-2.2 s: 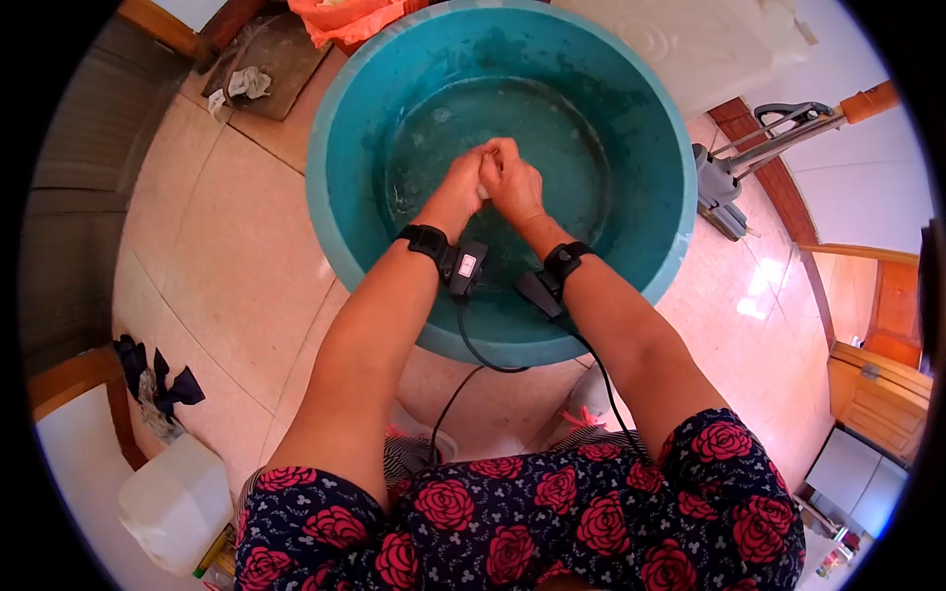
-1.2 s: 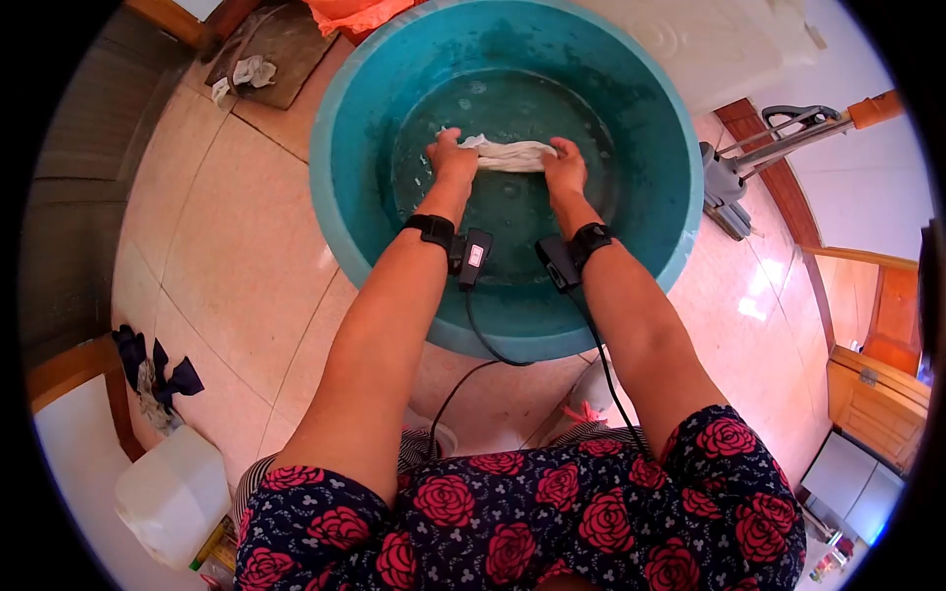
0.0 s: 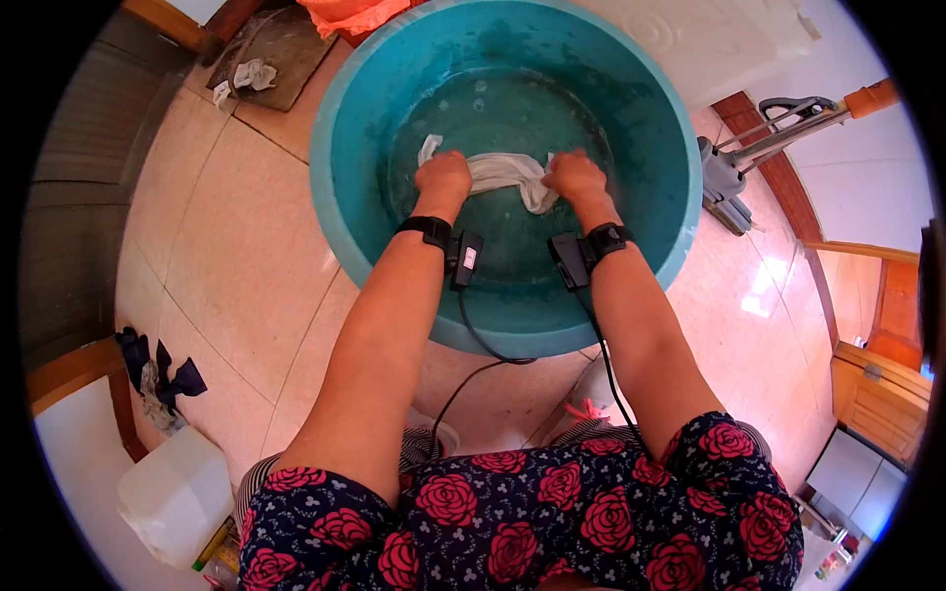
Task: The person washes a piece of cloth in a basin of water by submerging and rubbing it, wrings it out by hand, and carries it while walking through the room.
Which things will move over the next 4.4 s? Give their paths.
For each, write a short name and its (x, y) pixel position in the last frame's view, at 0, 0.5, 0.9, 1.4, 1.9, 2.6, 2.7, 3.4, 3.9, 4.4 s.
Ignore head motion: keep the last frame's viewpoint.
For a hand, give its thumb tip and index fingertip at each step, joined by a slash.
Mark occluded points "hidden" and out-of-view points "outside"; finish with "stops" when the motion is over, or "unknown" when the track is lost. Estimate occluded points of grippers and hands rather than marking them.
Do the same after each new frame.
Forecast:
white cloth: (500, 171) (506, 191) (511, 113) (499, 165) (525, 120) (500, 171) (500, 175) (498, 168) (490, 174) (501, 129)
left hand: (455, 170)/(451, 164) (455, 163)/(450, 161) (441, 95)/(436, 86) (453, 187)/(450, 184) (453, 92)/(450, 84) (431, 186)/(434, 177) (434, 186)/(439, 176) (426, 170)/(423, 167) (439, 145)/(434, 142) (494, 166)/(498, 120)
right hand: (548, 179)/(555, 158) (547, 167)/(548, 162) (578, 105)/(583, 97) (543, 227)/(542, 223) (586, 98)/(588, 93) (563, 202)/(556, 185) (562, 184)/(557, 159) (525, 166)/(537, 117) (509, 185)/(508, 165) (517, 132)/(510, 113)

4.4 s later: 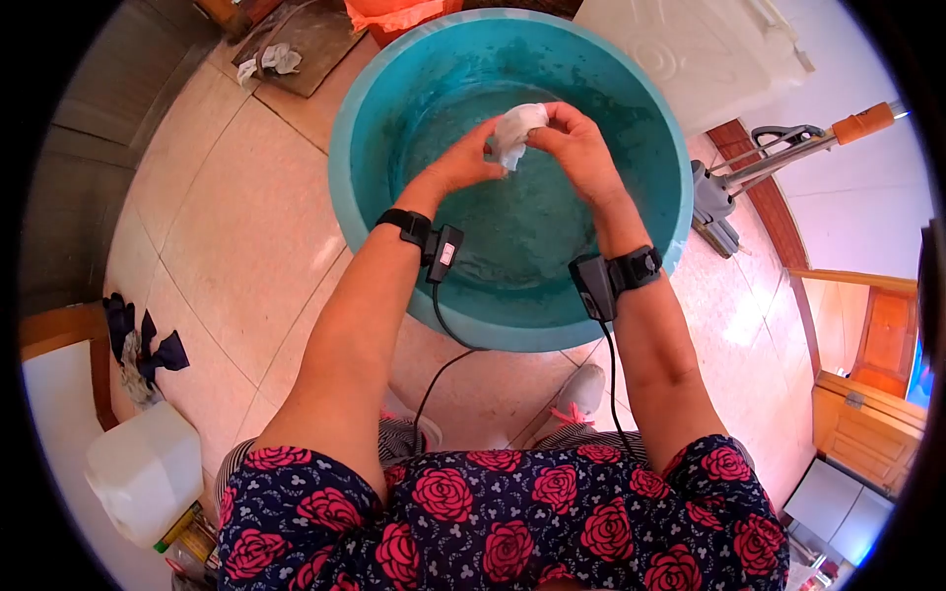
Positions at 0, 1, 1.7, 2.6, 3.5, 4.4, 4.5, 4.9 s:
white cloth: (516, 131) (534, 153) (509, 193) (589, 49) (544, 131) (541, 99) (536, 102) (548, 83)
left hand: (505, 166)/(513, 125) (510, 162)/(526, 132) (504, 209)/(502, 206) (533, 73)/(595, 51) (521, 130)/(523, 106) (535, 95)/(540, 111) (531, 82)/(538, 91) (513, 55)/(521, 60)
right hand: (532, 133)/(527, 116) (515, 173)/(516, 170) (520, 201)/(525, 188) (572, 89)/(570, 95) (546, 138)/(552, 122) (565, 95)/(556, 93) (579, 81)/(560, 96) (596, 72)/(584, 86)

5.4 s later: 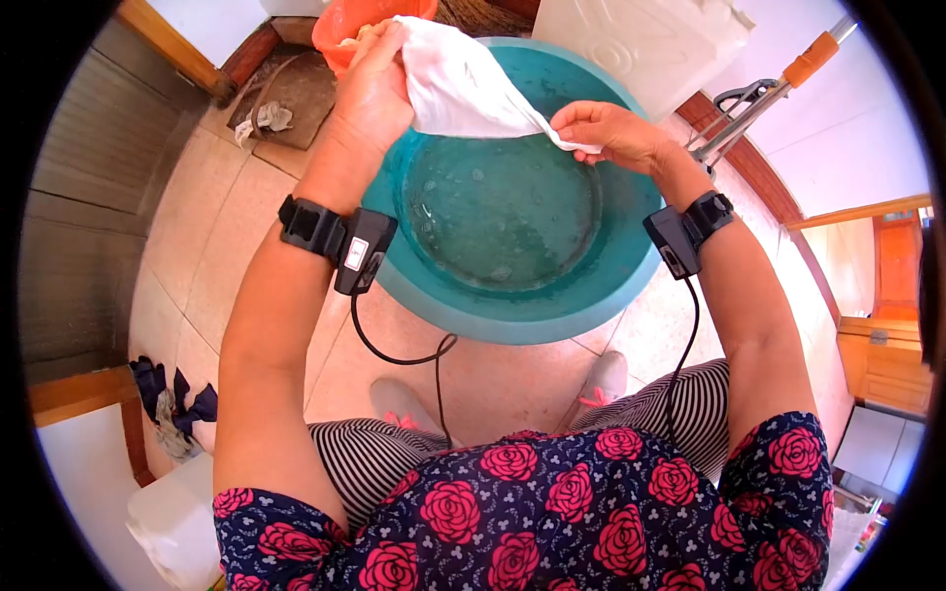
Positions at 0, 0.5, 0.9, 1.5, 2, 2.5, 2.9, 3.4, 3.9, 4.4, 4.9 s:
white cloth: (466, 89) (511, 113) (504, 83) (515, 63) (507, 53) (515, 68) (511, 106) (568, 108) (568, 95) (536, 76) (543, 71)
left hand: (398, 27)/(405, 21) (477, 37)/(489, 34) (418, 17)/(439, 11) (389, 27)/(386, 18) (366, 22)/(365, 10) outside (515, 15)/(534, 3) (517, 54)/(515, 51) (483, 112)/(473, 100) (415, 31)/(428, 33) (413, 22)/(423, 24)
right hand: (560, 132)/(556, 131) (564, 74)/(528, 76) (595, 50)/(573, 48) (639, 37)/(625, 35) (645, 44)/(640, 45) (615, 65)/(607, 58) (554, 63)/(541, 47) (600, 23)/(582, 25) (641, 24)/(621, 23) (651, 33)/(631, 30) (651, 39)/(624, 35)

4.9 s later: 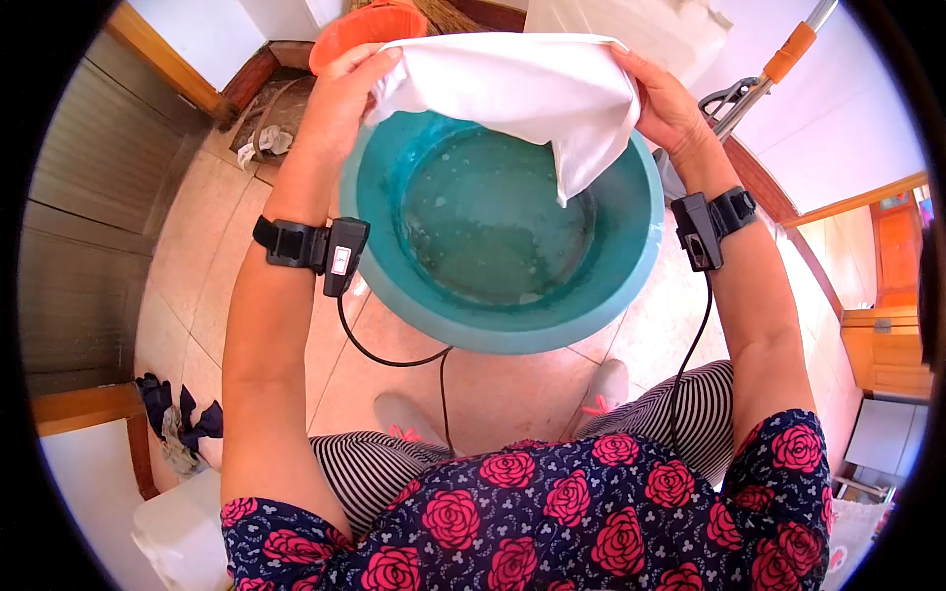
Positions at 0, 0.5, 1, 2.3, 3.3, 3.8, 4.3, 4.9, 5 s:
white cloth: (517, 89) (518, 106) (488, 113) (493, 113) (557, 109) (534, 105) (543, 124) (510, 111) (529, 110)
left hand: (393, 50)/(403, 52) (443, 71)/(460, 77) (470, 80)/(482, 67) (480, 97)/(494, 93) (482, 106)/(496, 112) (550, 131)/(536, 76) (511, 124)/(521, 102) (306, 111)/(320, 101) (292, 107)/(308, 96)
right hand: (620, 48)/(595, 46) (574, 41)/(540, 37) (545, 113)/(530, 81) (559, 81)/(542, 74) (585, 80)/(546, 79) (548, 77)/(516, 80) (559, 77)/(513, 80) (536, 52)/(503, 58) (544, 42)/(526, 59)

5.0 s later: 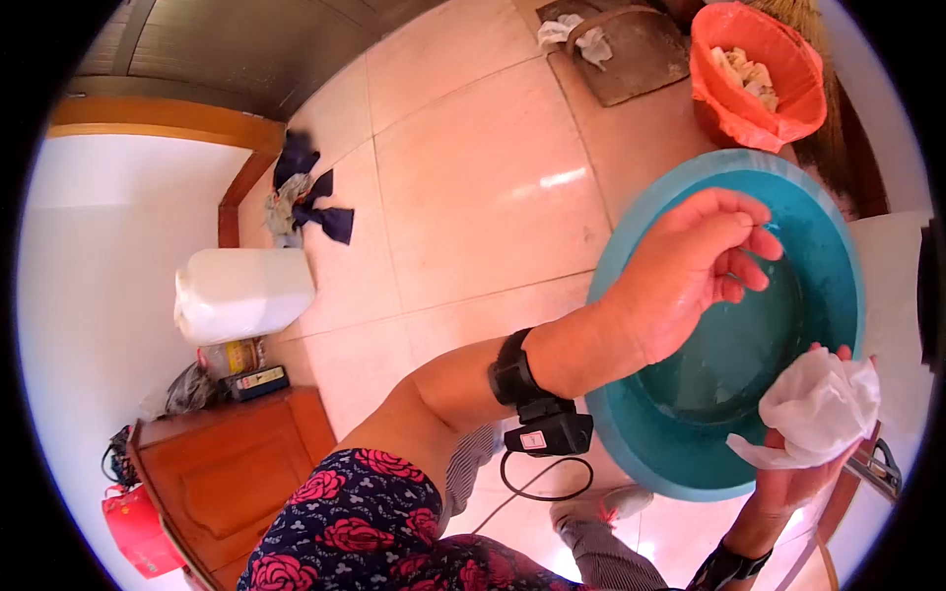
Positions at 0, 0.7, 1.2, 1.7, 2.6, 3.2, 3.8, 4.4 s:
white cloth: (816, 408) hidden hidden hidden hidden (140, 488) outside outside
left hand: (742, 218)/(758, 219) (110, 521)/(143, 548) (67, 442)/(76, 434) (136, 569)/(146, 566) outside outside outside outside

